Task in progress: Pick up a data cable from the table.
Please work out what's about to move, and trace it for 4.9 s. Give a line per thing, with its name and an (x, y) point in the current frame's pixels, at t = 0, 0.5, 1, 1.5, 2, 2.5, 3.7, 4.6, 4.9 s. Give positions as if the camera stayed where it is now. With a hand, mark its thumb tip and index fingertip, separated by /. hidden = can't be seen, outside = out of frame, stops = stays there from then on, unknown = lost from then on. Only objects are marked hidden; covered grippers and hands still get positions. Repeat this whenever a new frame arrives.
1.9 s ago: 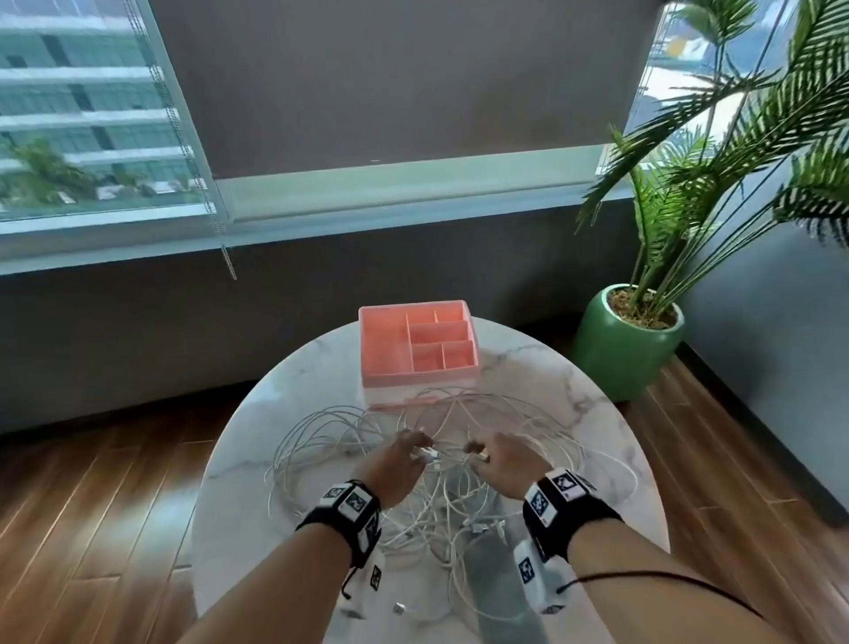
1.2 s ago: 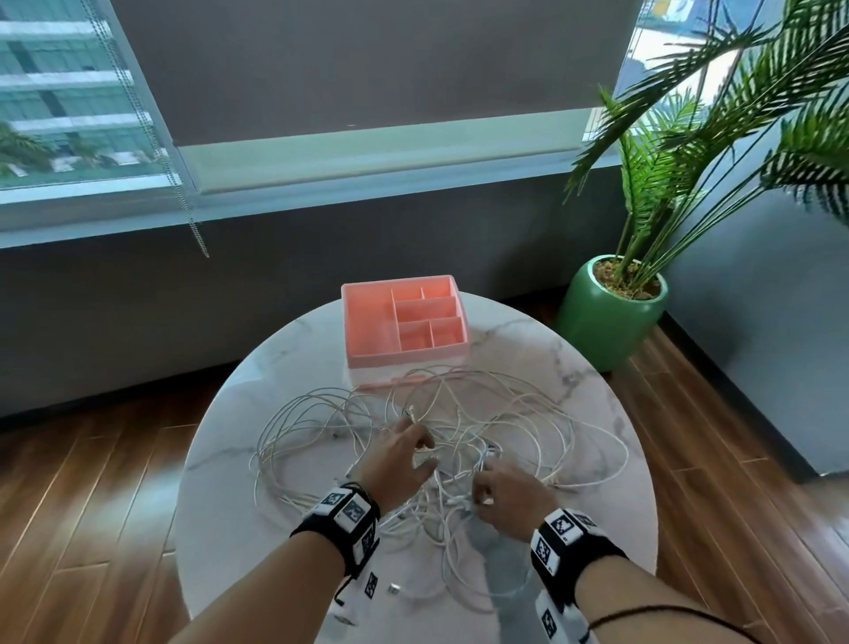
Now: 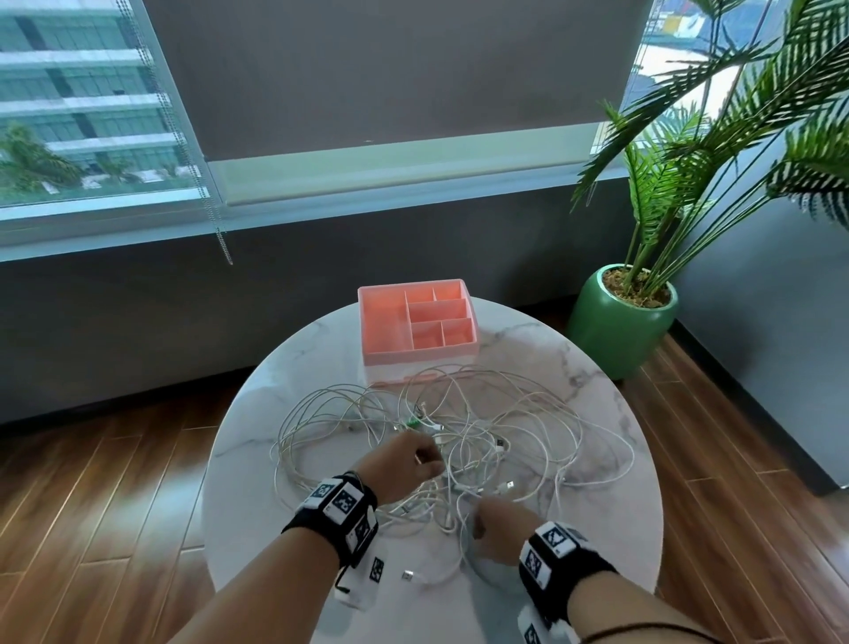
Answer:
white data cable bunch: (458, 494) (425, 368) (359, 379) (464, 254) (449, 331) (416, 344) (375, 373) (379, 451) (344, 484)
left hand: (444, 465)/(439, 468) (414, 323)/(436, 348) (231, 214)/(278, 246) (426, 315)/(448, 334) (460, 327)/(461, 326) (396, 277)/(393, 281) (305, 311)/(326, 314) (348, 378)/(358, 373) (304, 385)/(312, 386)
right hand: (477, 535)/(484, 545) (436, 386)/(437, 397) (548, 456)/(546, 471) (502, 266)/(485, 265) (447, 353)/(453, 371) (524, 345)/(514, 365) (401, 377)/(397, 398) (521, 499)/(513, 514) (429, 569)/(423, 560)

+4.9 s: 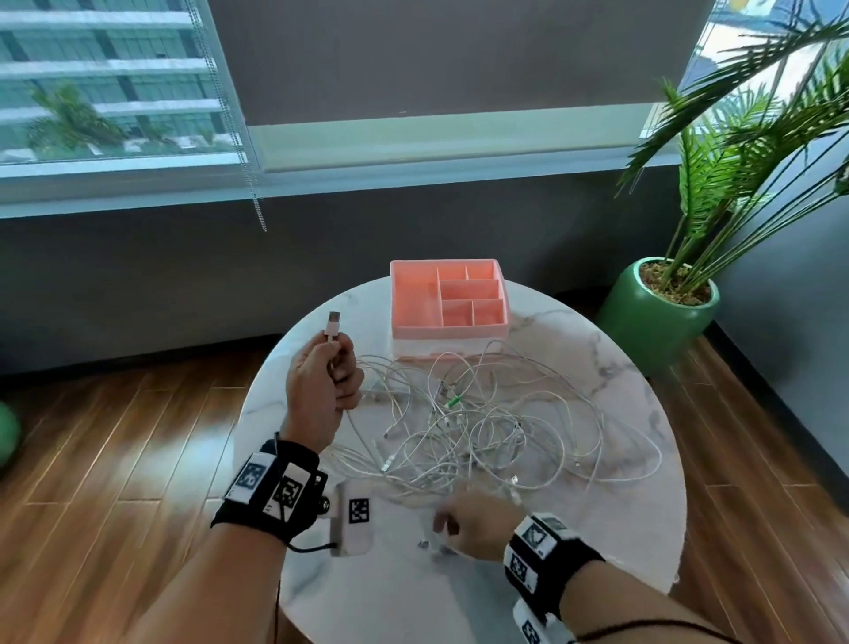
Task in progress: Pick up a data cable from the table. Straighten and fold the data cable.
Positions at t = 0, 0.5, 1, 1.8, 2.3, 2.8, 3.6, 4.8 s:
white data cable bunch: (371, 449) (391, 458) (434, 352) (414, 351) (454, 310) (479, 341) (395, 303) (462, 282)
left hand: (337, 350)/(346, 351) (349, 345)/(368, 360) (423, 303)/(447, 304) (338, 256)/(360, 281) (378, 288)/(392, 319) (460, 323)/(460, 336) (363, 250)/(377, 259) (448, 265)/(458, 266)
right hand: (444, 539)/(439, 530) (474, 463)/(478, 461) (463, 286)/(469, 291) (480, 406)/(477, 415) (552, 203)/(535, 223) (488, 257)/(475, 260) (478, 326)/(468, 348) (443, 359)/(443, 355)

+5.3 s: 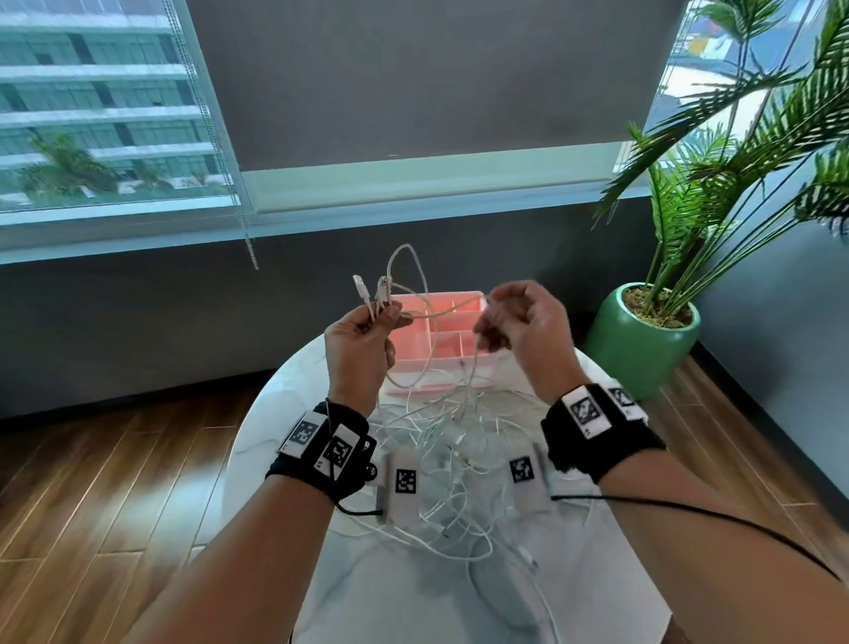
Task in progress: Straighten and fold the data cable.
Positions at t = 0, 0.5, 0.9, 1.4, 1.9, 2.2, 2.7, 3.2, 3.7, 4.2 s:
white data cable bunch: (422, 316) (409, 318) (386, 318) (439, 319) (450, 352) (436, 345) (481, 290) (521, 313) (566, 342) (540, 457)
left hand: (391, 309)/(400, 315) (378, 298)/(386, 303) (361, 288)/(370, 292) (402, 307)/(410, 315) (438, 336)/(446, 338) (413, 318)/(421, 326) (405, 336)/(413, 343) (389, 320)/(400, 329) (368, 325)/(376, 346) (358, 314)/(375, 327)
right hand: (490, 311)/(493, 300) (495, 372)/(488, 361) (510, 410)/(505, 419) (478, 287)/(471, 298) (460, 308)/(454, 318) (469, 350)/(467, 367) (614, 178)/(594, 201) (676, 214)/(658, 236) unknown

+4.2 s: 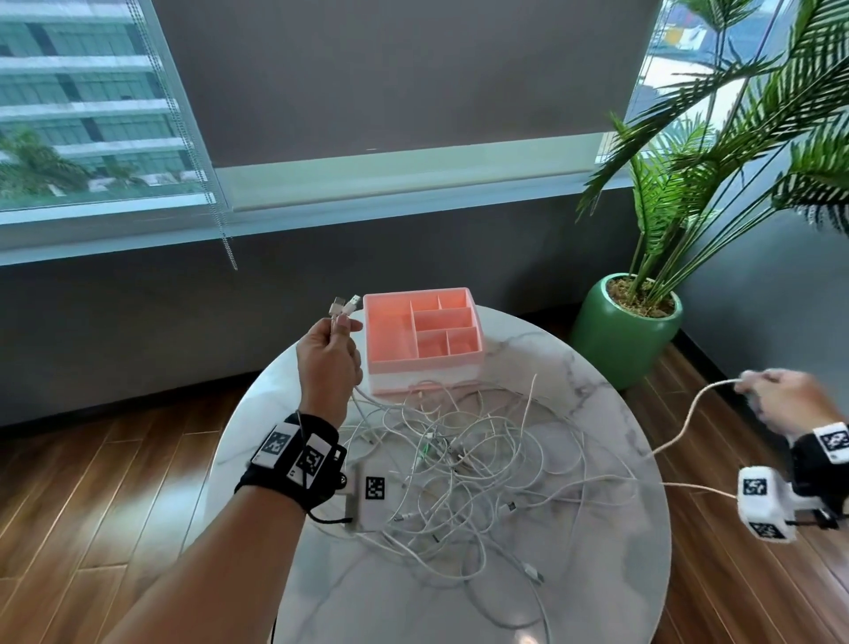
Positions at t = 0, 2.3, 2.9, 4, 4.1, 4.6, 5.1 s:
white data cable bunch: (531, 458) hidden (434, 421) (438, 391) (459, 385) (480, 459) (410, 429)

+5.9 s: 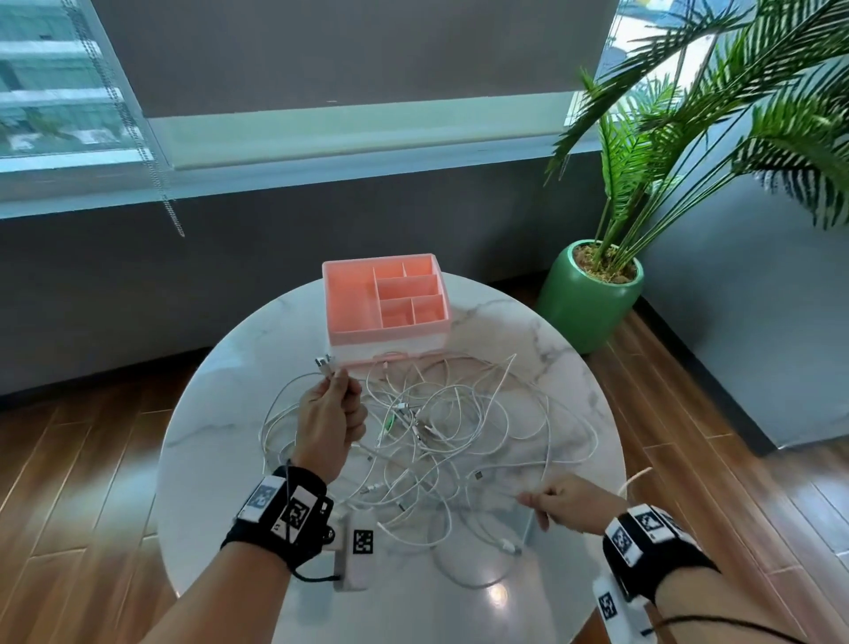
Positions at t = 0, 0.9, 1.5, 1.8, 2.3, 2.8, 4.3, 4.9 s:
white data cable bunch: (431, 471) (396, 460) (374, 384) (373, 397) (416, 406) (412, 325) (397, 337) (372, 325)
left hand: (342, 370)/(354, 392) (335, 371)/(347, 396) (356, 351)/(374, 360) (341, 350)/(353, 358) (303, 338)/(315, 349) (390, 312)/(397, 336) (351, 303)/(368, 319) (314, 325)/(326, 342)
right hand: (515, 493)/(540, 527) (471, 430)/(465, 434) (385, 388)/(383, 382) (389, 404)/(390, 414) (532, 396)/(529, 402) (453, 286)/(442, 285) (435, 361)/(430, 343) (432, 261)/(447, 294)

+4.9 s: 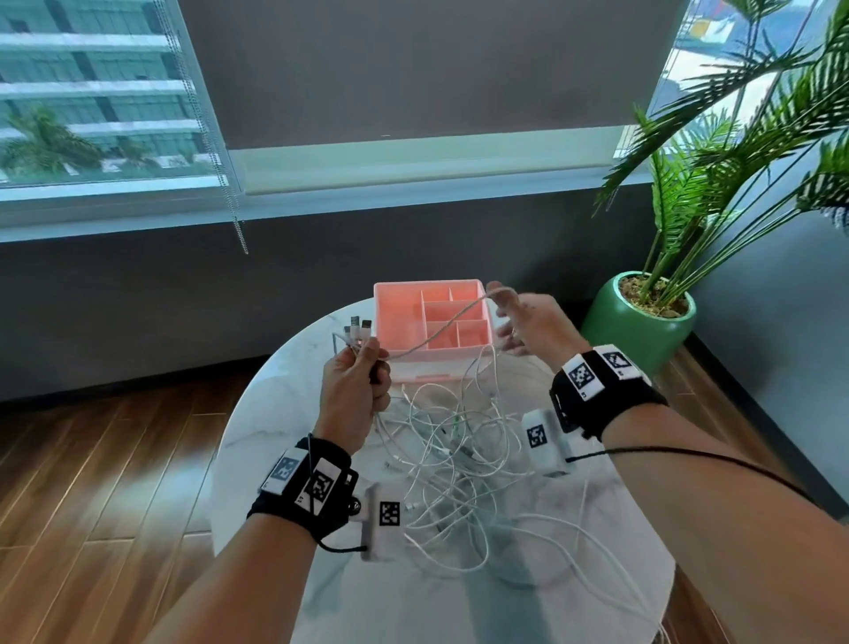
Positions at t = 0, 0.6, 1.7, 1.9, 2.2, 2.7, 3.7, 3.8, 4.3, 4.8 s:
white data cable bunch: (424, 345) (461, 335) (411, 390) (385, 375) (418, 419) (489, 431) (420, 482) (422, 481) (443, 473) (417, 418)
left hand: (371, 341)/(382, 358) (387, 360)/(393, 381) (395, 334)/(415, 338) (345, 324)/(360, 321) (332, 343)/(343, 339) (368, 375)/(379, 375) (356, 370)/(367, 378) (360, 370)/(371, 379) (383, 360)/(393, 377) (404, 345)/(412, 362)
right hand: (486, 287)/(497, 320) (597, 265)/(589, 245) (408, 388)/(402, 387) (414, 409)/(403, 422) (493, 457)/(480, 468) (618, 442)/(625, 452) (505, 591)/(510, 582) (522, 569)/(516, 572) (546, 351)/(545, 368) (431, 427)/(432, 428)

